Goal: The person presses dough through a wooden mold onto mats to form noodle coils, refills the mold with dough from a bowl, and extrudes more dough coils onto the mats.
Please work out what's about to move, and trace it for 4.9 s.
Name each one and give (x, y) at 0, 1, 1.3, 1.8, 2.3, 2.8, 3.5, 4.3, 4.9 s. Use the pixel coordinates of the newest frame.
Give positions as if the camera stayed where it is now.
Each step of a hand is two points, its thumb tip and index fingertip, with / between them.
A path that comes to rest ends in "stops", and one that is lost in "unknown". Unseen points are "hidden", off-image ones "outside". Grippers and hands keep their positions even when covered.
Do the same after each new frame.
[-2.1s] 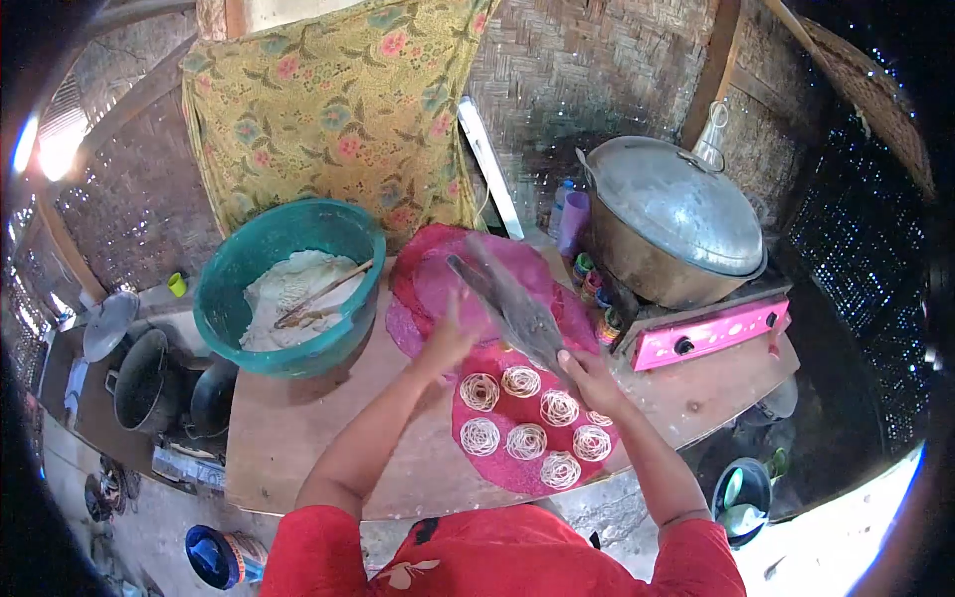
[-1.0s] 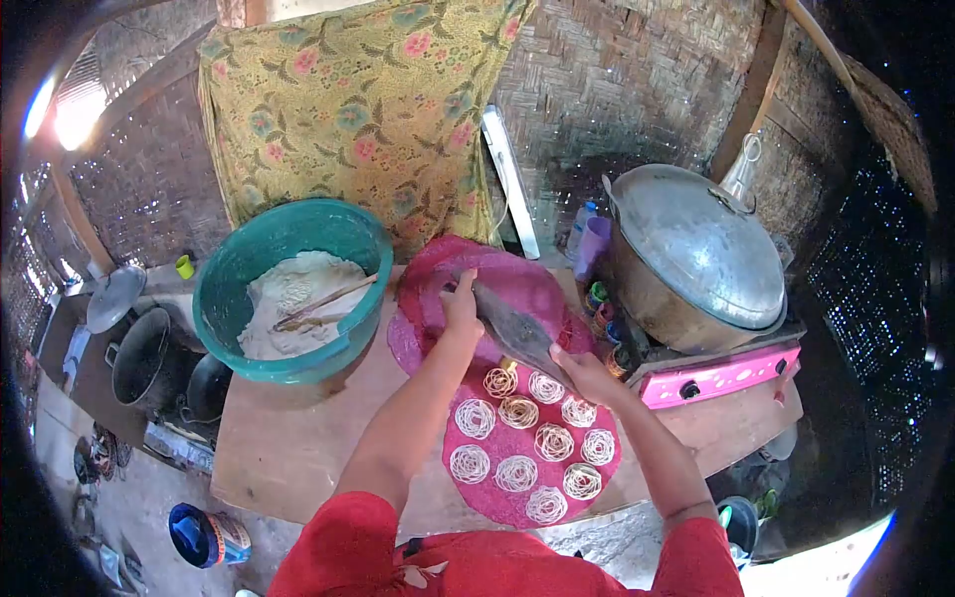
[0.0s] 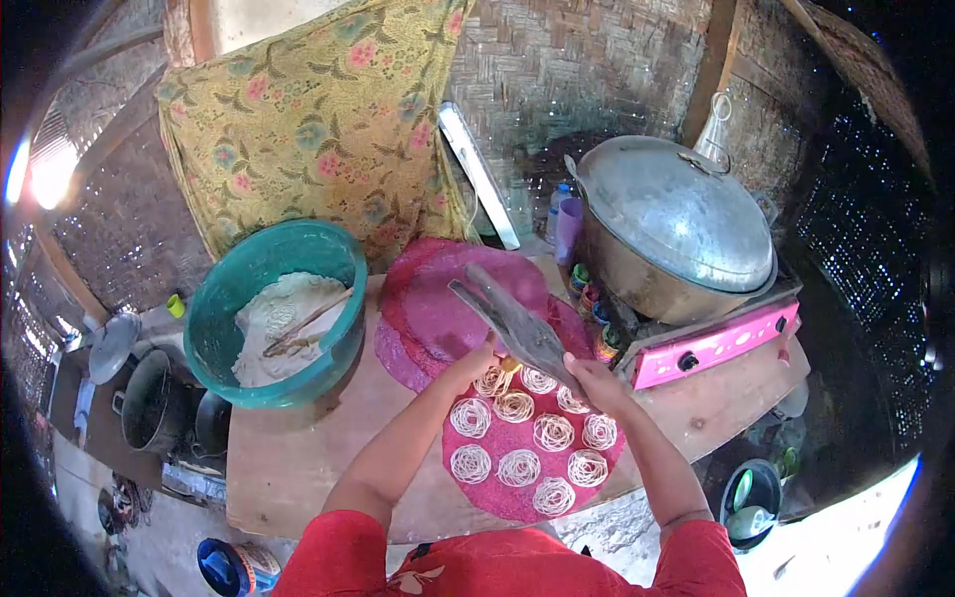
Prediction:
wooden mold top with white plunger: (531, 331) (632, 398) (657, 428) (650, 435) stops
wooden mold base with brass nozzle: (516, 349) (639, 411) (668, 425) (670, 435) (665, 424) stops
round red-pink mesh mat: (533, 442) (533, 442) (532, 439) (509, 442) (489, 442) (489, 442) hidden hidden hidden
round pink mesh mat: (460, 303) (460, 303) (460, 303) (460, 303) (468, 293) (495, 240) (477, 454) (483, 451) (484, 446)
left hand: (500, 346)/(504, 343) (435, 445)/(428, 432) (452, 459)/(445, 446) (417, 434)/(416, 424) (491, 345)/(483, 322) (471, 271)/(462, 270) (516, 507)/(501, 498) (397, 401)/(388, 399) (401, 406)/(388, 406)
right hand: (570, 355)/(572, 390) (651, 440)/(649, 441) (663, 469)/(685, 461) (663, 473)/(685, 470) (657, 465)/(678, 461) stops

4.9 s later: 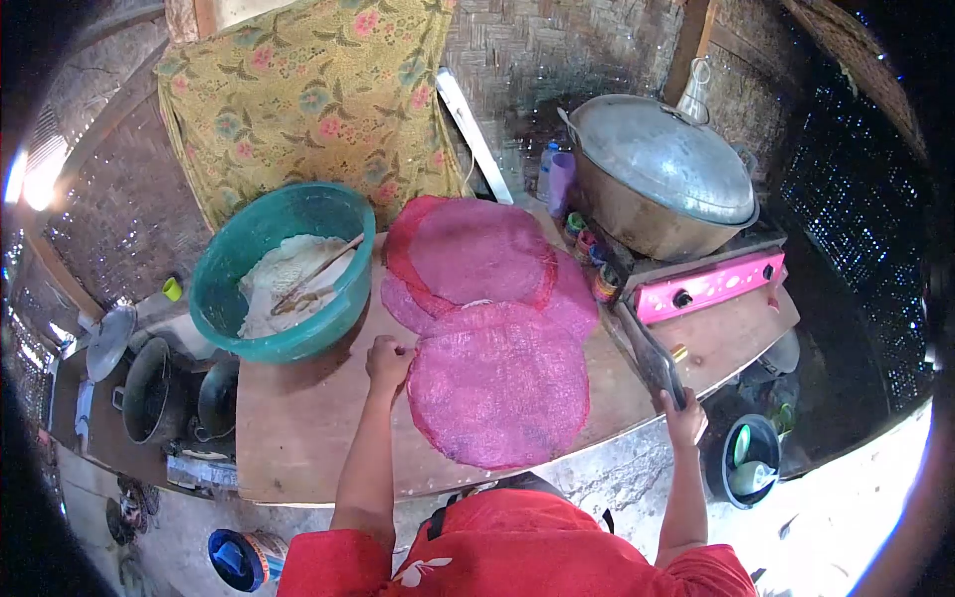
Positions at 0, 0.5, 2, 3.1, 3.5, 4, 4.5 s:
wooden mold top with white plunger: (652, 360) (580, 378) (474, 404) (499, 363) (429, 429) (464, 473) (521, 248)
wooden mold base with brass nozzle: (668, 358) hidden (471, 425) (487, 382) (422, 454) (441, 445) (295, 411)
left hand: (413, 351)/(400, 352) (452, 311)/(443, 290) (351, 358)/(374, 374) (464, 447)/(451, 412) (457, 455)/(452, 409) (490, 476)/(484, 485) (340, 433)/(322, 395)
right hand: (666, 395)/(683, 395) (615, 412)/(616, 410) (517, 402)/(551, 429) (544, 374)/(555, 404) (494, 438)/(507, 432) (433, 493)/(355, 458) (510, 108)/(521, 57)

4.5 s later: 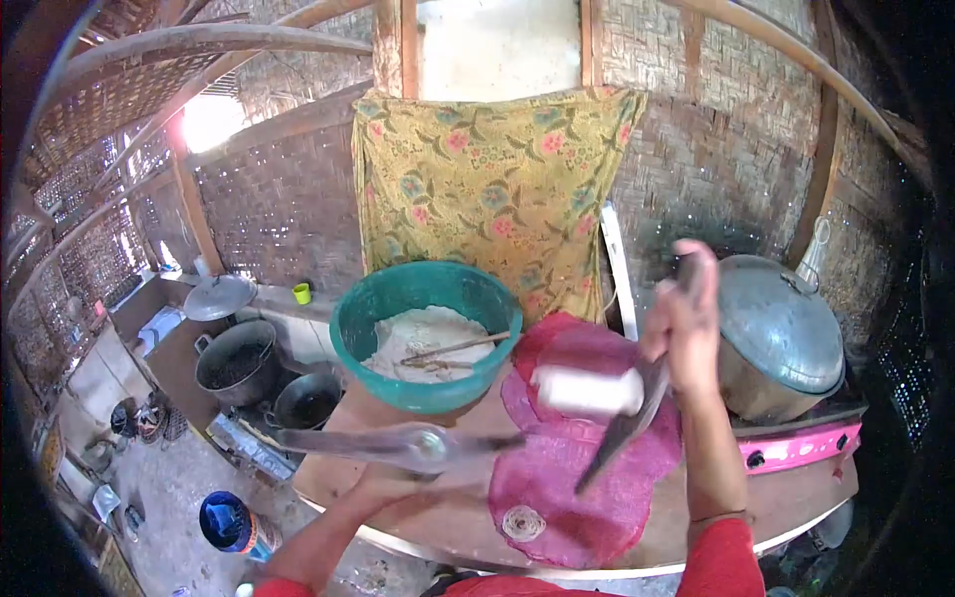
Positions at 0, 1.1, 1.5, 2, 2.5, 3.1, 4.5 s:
wooden mold top with white plunger: (645, 388) (290, 358) (297, 366) (255, 302) (290, 283) (294, 279) (374, 365)
wooden mold base with brass nozzle: (421, 446) (271, 352) (275, 350) (322, 293) (369, 267) (370, 264) (321, 265)
long wooden spoon: (454, 348) (410, 327) (416, 320) (426, 310) (398, 268) (404, 256) (466, 349)
left hand: (452, 476)/(448, 444) (301, 347)/(287, 340) (299, 350)/(284, 335) (320, 290)/(313, 280) (375, 269)/(370, 251) (373, 252)/(370, 246) (334, 266)/(344, 262)
right hand: (664, 290)/(679, 250) (404, 319)/(405, 318) (391, 334)/(388, 334) (420, 302)/(426, 306) (403, 274)/(392, 261) (408, 256)/(400, 244) (417, 359)/(361, 379)

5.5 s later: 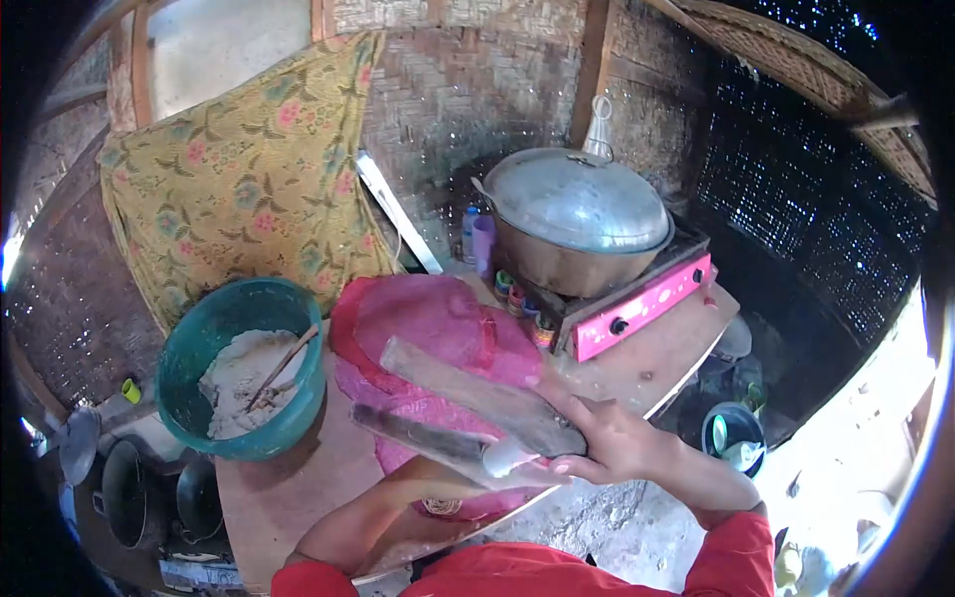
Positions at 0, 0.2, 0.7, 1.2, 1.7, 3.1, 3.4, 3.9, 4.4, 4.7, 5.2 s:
wooden mold top with white plunger: (510, 412) (523, 411) (515, 403) (492, 398) (324, 542) (510, 435) (497, 434) (493, 435) (527, 439) (518, 439) (471, 416)
wooden mold base with brass nozzle: (480, 457) (490, 461) (461, 436) (457, 431) hidden (492, 463) (483, 459) (481, 459) (518, 466) (511, 467) (472, 443)
round pink mesh mat: (440, 440) (440, 440) (440, 440) (440, 440) (462, 445) stops
left hand: (508, 475)/(507, 455) (519, 493)/(526, 468) (338, 336)/(409, 300) (351, 317)/(403, 315) (130, 517)/(208, 556) (402, 383)/(434, 380) (389, 376)/(415, 378) (376, 372)/(406, 372) (413, 379)/(433, 384) (408, 388)/(423, 398) (332, 364)/(349, 374)
right hand: (550, 468)/(545, 375) (547, 460)/(546, 395) (569, 436)/(522, 463) (554, 410)/(514, 467) (496, 464)/(490, 455) (548, 438)/(538, 480) (531, 437)/(534, 483) (534, 437)/(541, 483) (578, 427)/(556, 471) (542, 434)/(507, 457) (495, 468)/(486, 453)

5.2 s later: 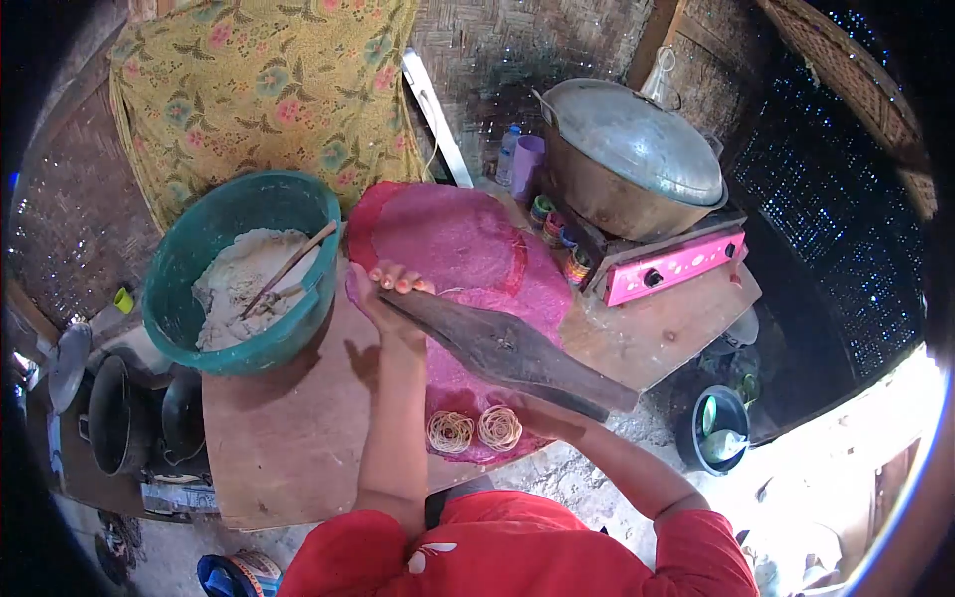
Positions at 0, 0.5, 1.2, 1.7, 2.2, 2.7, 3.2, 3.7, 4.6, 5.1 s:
wooden mold top with white plunger: (507, 346) (518, 348) (568, 343) (569, 355) (576, 361) (588, 362) (530, 314) (369, 448) (533, 335) (529, 282)
wooden mold base with brass nozzle: (504, 378) (510, 380) (541, 367) (554, 378) (559, 384) (573, 386) (528, 346) (336, 420) (458, 344) (517, 305)
round pink mesh mat: (472, 382) (472, 382) (472, 382) (472, 382) (472, 382) (472, 382) (472, 382) (472, 375) (486, 369) (486, 369)
left hand: (350, 267)/(372, 280) (351, 233)/(377, 257) (422, 238)/(470, 254) (458, 269)/(492, 279) (456, 272)/(491, 281) (482, 275)/(505, 289) (375, 243)/(406, 261) (135, 376)/(195, 435) (366, 205)/(411, 240) (377, 176)/(409, 207)
right hand: (514, 408)/(505, 390) (535, 400)/(526, 390) (614, 361)/(581, 399) (615, 361)/(599, 413) (620, 368)/(613, 423) (630, 353)/(578, 388) (542, 401)/(530, 384) (551, 378)/(554, 370) (600, 362)/(576, 376) (567, 371)/(557, 358)

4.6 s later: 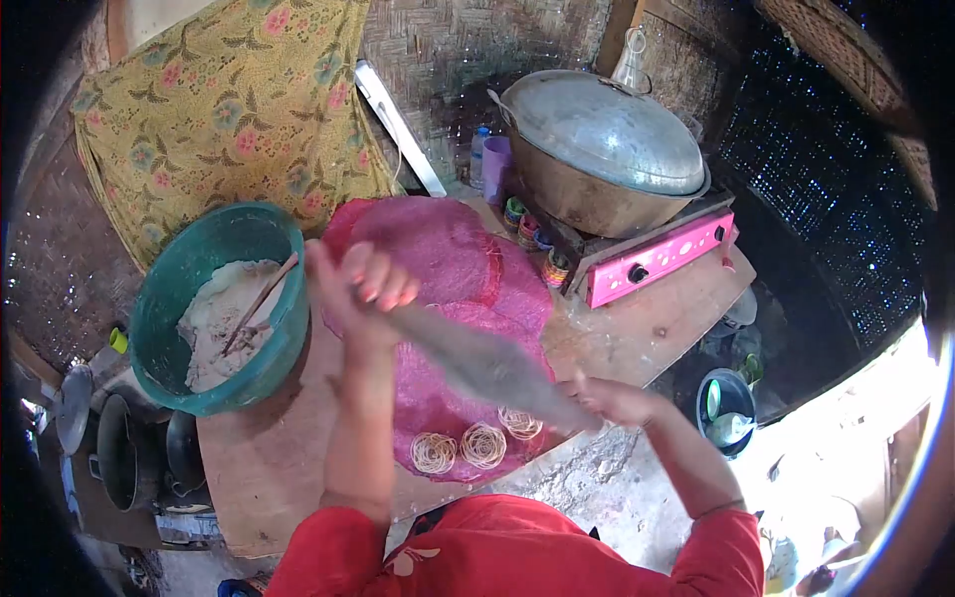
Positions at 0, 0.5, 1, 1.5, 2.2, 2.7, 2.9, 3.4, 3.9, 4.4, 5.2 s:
wooden mold top with white plunger: (489, 366) (483, 307) (456, 329) (468, 335) (461, 344) (541, 340) (547, 336) (545, 329) (552, 334) (537, 325) (489, 362)
wooden mold base with brass nozzle: (411, 381) (472, 333) (437, 354) (449, 360) (442, 369) (524, 363) (530, 360) (533, 351) (540, 356) (531, 350) (479, 384)
left hand: (306, 246)/(348, 281) (316, 213)/(348, 242) (258, 232)/(295, 266) (269, 233)/(308, 270) (262, 238)/(304, 277) (391, 217)/(428, 249) (432, 253)/(465, 267) (429, 262)/(459, 270) (443, 263)/(470, 275) (420, 273)/(439, 283) (369, 301)/(398, 308)
right hand: (570, 383)/(548, 396) (547, 384)/(536, 371) (512, 396)/(512, 377) (518, 393)/(512, 379) (542, 410)/(553, 395) (603, 352)/(572, 382) (584, 349)/(571, 397) (582, 331)/(597, 388) (591, 341)/(605, 397) (563, 340)/(532, 357) (526, 356)/(540, 410)

